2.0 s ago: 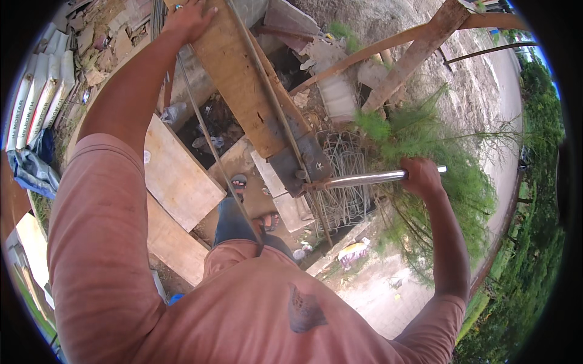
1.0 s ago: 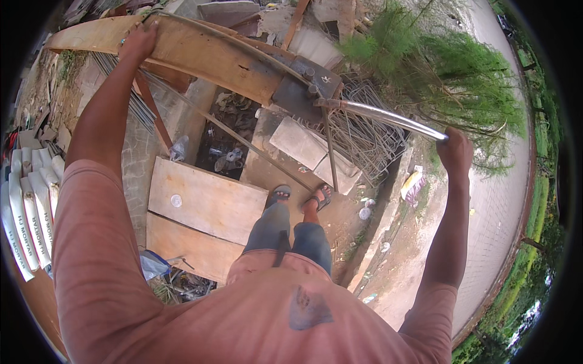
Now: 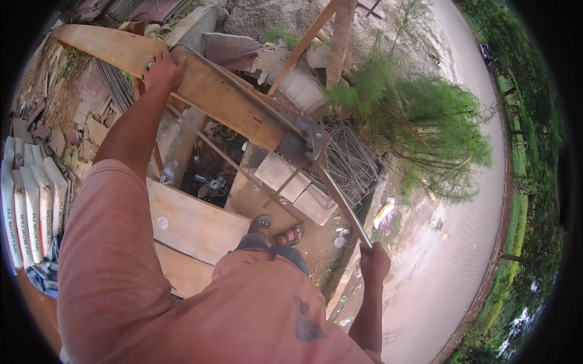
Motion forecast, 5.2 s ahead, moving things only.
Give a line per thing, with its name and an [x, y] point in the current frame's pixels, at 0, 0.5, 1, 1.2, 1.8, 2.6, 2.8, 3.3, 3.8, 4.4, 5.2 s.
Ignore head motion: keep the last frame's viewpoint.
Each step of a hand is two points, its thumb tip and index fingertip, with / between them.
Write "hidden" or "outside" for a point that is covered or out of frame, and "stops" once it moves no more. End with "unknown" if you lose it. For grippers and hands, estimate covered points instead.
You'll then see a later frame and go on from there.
steel rebar bending wrench: [341, 200] [291, 180] [344, 198] [346, 197] [343, 192] [324, 212] [327, 206] [268, 178] [267, 176] [400, 80] [341, 104]
bent steel rebar rod: [244, 89] [234, 95] [236, 101] [236, 101] [232, 103] [226, 106] [230, 103] [227, 100] [224, 90] [218, 92] [222, 96]
left hand: [183, 59]/[164, 51] [174, 61]/[157, 53] [172, 63]/[156, 52] [171, 62]/[155, 52] [169, 63]/[152, 56] [168, 64]/[154, 55] [171, 62]/[157, 53] [135, 71]/[126, 67] [146, 74]/[138, 69] [155, 8]/[150, 17] [158, 62]/[150, 63]
right hand: [362, 246]/[369, 252] [320, 224]/[327, 223] [379, 233]/[393, 238] [386, 229]/[398, 233] [384, 217]/[390, 221] [358, 257]/[362, 259] [362, 250]/[366, 252] [303, 219]/[306, 214] [325, 214]/[331, 210] [370, 157]/[370, 167] [333, 170]/[336, 181]

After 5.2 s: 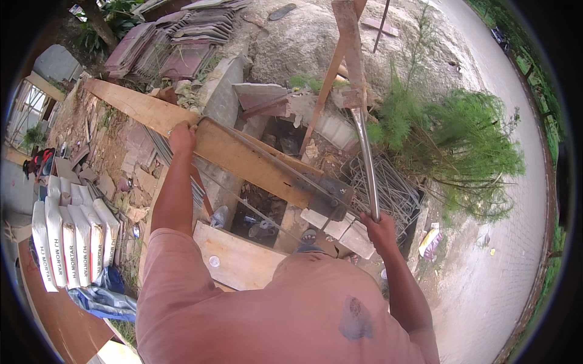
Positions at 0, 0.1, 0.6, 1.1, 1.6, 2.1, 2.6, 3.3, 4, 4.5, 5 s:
steel rebar bending wrench: [366, 153] [374, 160] [409, 204] [399, 173] [393, 175] [388, 183] [362, 241] [361, 244] [364, 233] [407, 199] [395, 218]
bent steel rebar rod: [260, 153] [265, 158] [277, 164] [280, 162] [280, 162] [266, 147] [247, 123] [269, 158] [268, 160] [321, 232] [291, 246]
left hand: [195, 127]/[188, 128] [195, 127]/[185, 125] [214, 131]/[192, 124] [213, 130]/[191, 121] [212, 130]/[189, 121] [194, 128]/[177, 115] [190, 110]/[177, 105] [222, 135]/[208, 116] [274, 238]/[272, 229] [288, 175]/[277, 168] [275, 187]/[267, 195]
right hand: [364, 217]/[368, 226] [373, 219]/[377, 227] [439, 194]/[444, 194] [423, 144]/[426, 140] [419, 133]/[426, 131] [430, 165]/[432, 166] [389, 287]/[394, 290] [386, 281]/[394, 283] [389, 266]/[401, 268] [406, 246]/[411, 249] [397, 261]/[404, 263]

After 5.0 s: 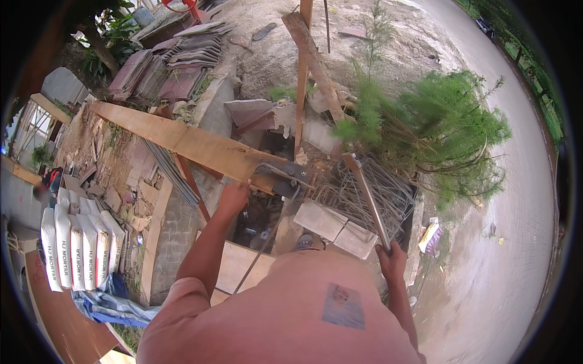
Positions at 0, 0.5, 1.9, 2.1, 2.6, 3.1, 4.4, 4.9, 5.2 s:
steel rebar bending wrench: [370, 202] [352, 224] [356, 208] [350, 210] [369, 174] [357, 155] [347, 165] [319, 234] [325, 231]
bent steel rebar rod: [269, 237] [255, 254] [260, 252] [260, 254] [263, 252] [262, 252] [239, 245] [244, 225] [251, 226]
left hand: [250, 181]/[245, 190] [248, 180]/[246, 189] [249, 180]/[248, 195] [250, 178]/[250, 193] [250, 178]/[249, 198] [251, 180]/[250, 196] [235, 173]/[232, 187] [244, 156]/[242, 168] [245, 163]/[242, 177]
right hand: [377, 246]/[387, 248] [381, 253]/[394, 253] [383, 243]/[387, 257] [383, 240]/[391, 248] [394, 172]/[398, 168] [376, 137]/[373, 133] [387, 163]/[387, 160] [333, 275]/[343, 278] [342, 270]/[352, 274]

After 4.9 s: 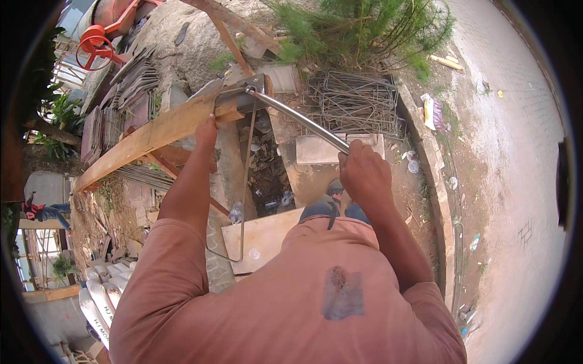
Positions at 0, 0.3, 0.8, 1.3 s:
steel rebar bending wrench: [302, 119] [309, 117] [401, 116] [450, 260]
bent steel rebar rod: [246, 177] [252, 172] [262, 154] [319, 186]
left hand: [211, 115]/[216, 128] [215, 118]/[220, 133] [248, 115]/[250, 130] [306, 168]/[300, 180]
right hand: [344, 153]/[357, 153] [352, 146]/[365, 146] [414, 156]/[421, 162] [445, 274]/[445, 277]

